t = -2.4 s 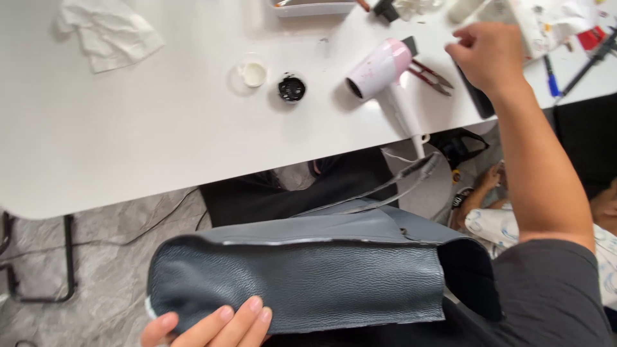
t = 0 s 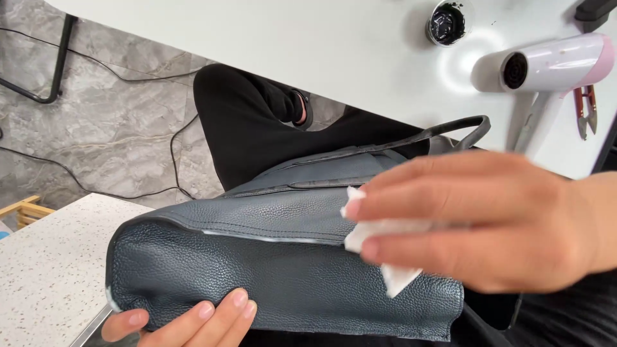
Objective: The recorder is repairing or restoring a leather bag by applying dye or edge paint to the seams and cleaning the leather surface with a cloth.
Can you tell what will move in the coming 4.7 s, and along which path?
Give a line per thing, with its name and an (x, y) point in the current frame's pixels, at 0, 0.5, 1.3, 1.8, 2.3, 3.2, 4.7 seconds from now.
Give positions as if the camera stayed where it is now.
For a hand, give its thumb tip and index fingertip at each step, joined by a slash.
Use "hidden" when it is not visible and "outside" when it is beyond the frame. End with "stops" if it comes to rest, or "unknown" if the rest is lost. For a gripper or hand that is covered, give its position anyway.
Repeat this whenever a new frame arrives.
dark blue-grey leather bag: (289, 260) (290, 263) (295, 257) (296, 256) (297, 257) (302, 258) (305, 260)
crumpled white tissue: (384, 236) (401, 249) (455, 249) (399, 231) (426, 239) (431, 242) (429, 257)
left hand: (241, 334)/(250, 311) (236, 345)/(251, 318) (242, 336)/(250, 312) (250, 338)/(258, 309) (250, 336)/(258, 311) (252, 336)/(265, 311) (262, 336)/(269, 311)
right hand: (401, 266)/(372, 232) (433, 283)/(413, 251) (469, 274)/(457, 250) (399, 267)/(396, 236) (424, 265)/(431, 236) (427, 271)/(431, 243) (444, 280)/(435, 250)

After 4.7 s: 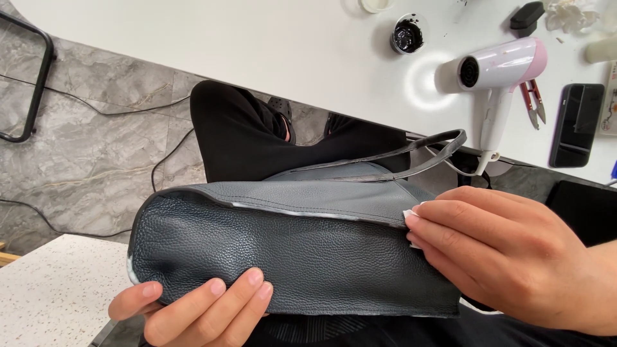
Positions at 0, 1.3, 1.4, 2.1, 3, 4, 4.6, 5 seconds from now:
dark blue-grey leather bag: (299, 246) (337, 227) (337, 222) (340, 234) (391, 218) (379, 236) (342, 186) (347, 168)
crumpled white tissue: (410, 220) (478, 181) (498, 172) (344, 152) (518, 205) outside outside outside
left hand: (261, 318)/(266, 298) (276, 271)/(277, 262) (275, 267)/(278, 258) (285, 256)/(298, 252) (221, 283)/(183, 254) (232, 267)/(224, 218) (269, 274)/(252, 225) (275, 274)/(254, 223)
right hand: (426, 250)/(416, 221) (494, 210)/(486, 188) (511, 184)/(510, 165) (344, 196)/(324, 176) (477, 221)/(473, 199) outside (297, 313)/(248, 245) (327, 307)/(288, 252)

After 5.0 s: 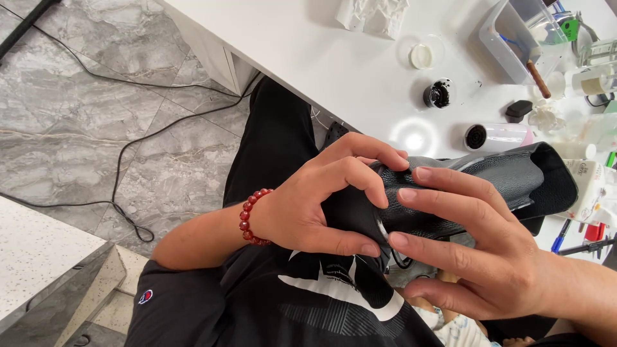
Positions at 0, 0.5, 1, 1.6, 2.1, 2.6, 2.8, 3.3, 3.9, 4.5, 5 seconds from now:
dark blue-grey leather bag: (477, 176) (482, 176) (493, 178) (470, 200) (490, 211) (503, 282) (472, 301) (498, 308) (447, 281) (445, 279) (443, 278)
left hand: (373, 257)/(372, 207) (373, 260)/(373, 211) (371, 260)/(370, 215) (364, 253)/(371, 212) (365, 235)/(378, 192) (415, 195)/(439, 169) (398, 236)/(434, 197) (380, 271)/(408, 222) (380, 241)/(391, 220) (401, 240)/(401, 233) (397, 232)/(397, 230)
right hand: (409, 296)/(398, 238) (403, 289)/(398, 241) (396, 279)/(400, 241) (546, 249)/(532, 224) (521, 242)/(548, 232) outside outside (473, 179)/(509, 167) (464, 266)/(455, 223) (458, 260)/(442, 229) (457, 259)/(440, 231)

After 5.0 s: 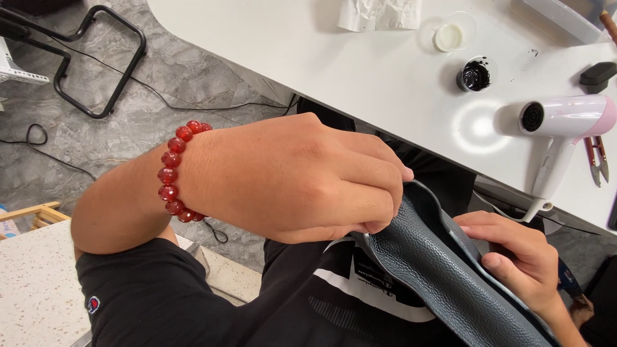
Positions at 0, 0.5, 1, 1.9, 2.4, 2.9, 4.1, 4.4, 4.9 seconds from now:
dark blue-grey leather bag: (445, 275) (446, 271) (445, 260) (474, 287) (469, 290) (462, 288) (447, 267) (447, 273) (438, 280)
crumpled white tissue: (379, 13) (379, 13) (379, 13) (408, 189) (412, 199) (410, 214) (372, 143) (390, 165) (408, 156)
left hand: (363, 224)/(359, 221) (366, 219)/(359, 209) (375, 73)/(380, 68) (335, 135)/(345, 130) (372, 228)/(376, 207) (371, 219)/(374, 212) (355, 171)/(352, 166) (364, 216)/(384, 204) (355, 200)/(344, 195)
right hand: (482, 256)/(463, 226) (480, 251)/(460, 225) (482, 246)/(458, 224) (482, 243)/(463, 221) (471, 243)/(453, 224) (466, 247)/(447, 229) (468, 251)/(447, 231) (467, 253)/(444, 232) (459, 255)/(436, 235)

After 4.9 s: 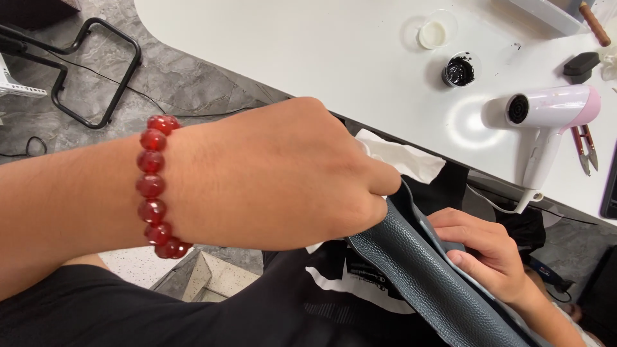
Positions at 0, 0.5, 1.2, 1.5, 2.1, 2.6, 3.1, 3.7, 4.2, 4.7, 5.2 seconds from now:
dark blue-grey leather bag: (429, 280) (425, 277) (426, 276) (426, 271) (417, 267) (416, 264) (407, 264) (403, 267) (395, 263) (399, 268) (394, 263)
crumpled white tissue: (390, 156) (369, 201) (372, 184) (376, 169) (337, 145) (347, 171) (334, 173) (358, 179) (350, 185) (355, 178) (346, 160)
left hand: (330, 204)/(319, 200) (337, 194)/(338, 185) (344, 227)/(348, 214) (330, 189)/(336, 191) (317, 164)/(316, 164) (336, 205)/(342, 197) (323, 173)/(324, 167) (343, 190)/(340, 179) (335, 193)/(339, 181) (340, 197)/(338, 179) (324, 167)/(332, 147)
right hand: (449, 254)/(426, 234) (449, 256)/(427, 234) (447, 254)/(425, 235) (445, 253)/(424, 233) (447, 258)/(425, 237) (446, 258)/(423, 237) (440, 262)/(418, 241) (436, 265)/(415, 244) stops

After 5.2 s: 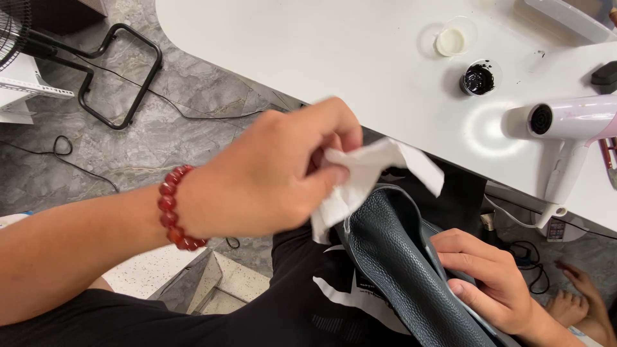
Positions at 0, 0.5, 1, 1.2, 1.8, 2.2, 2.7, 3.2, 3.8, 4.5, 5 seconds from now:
dark blue-grey leather bag: (405, 275) (409, 275) (413, 271) (413, 271) (454, 291) (460, 280) (429, 268) (523, 340) (490, 293) (418, 278) (412, 291)
crumpled white tissue: (362, 173) (365, 188) (368, 184) (363, 176) (388, 191) (399, 208) (380, 187) (392, 216) (351, 192) (339, 150) (348, 158)
left hand: (339, 179)/(348, 160) (350, 198)/(356, 188) (345, 197)/(355, 194) (333, 186)/(345, 182) (354, 227)/(359, 219) (369, 235)/(365, 232) (338, 212)/(345, 196) (354, 244)/(374, 234) (329, 214)/(337, 200) (301, 168)/(310, 158) (315, 197)/(328, 184)
right hand: (448, 283)/(428, 259) (450, 282)/(428, 258) (449, 275)/(429, 253) (450, 273)/(428, 251) (472, 262)/(451, 238) (446, 307)/(435, 236) (415, 302)/(407, 227) (421, 279)/(431, 235) (427, 236)/(404, 208) (416, 225)/(393, 199) (409, 231)/(388, 205)

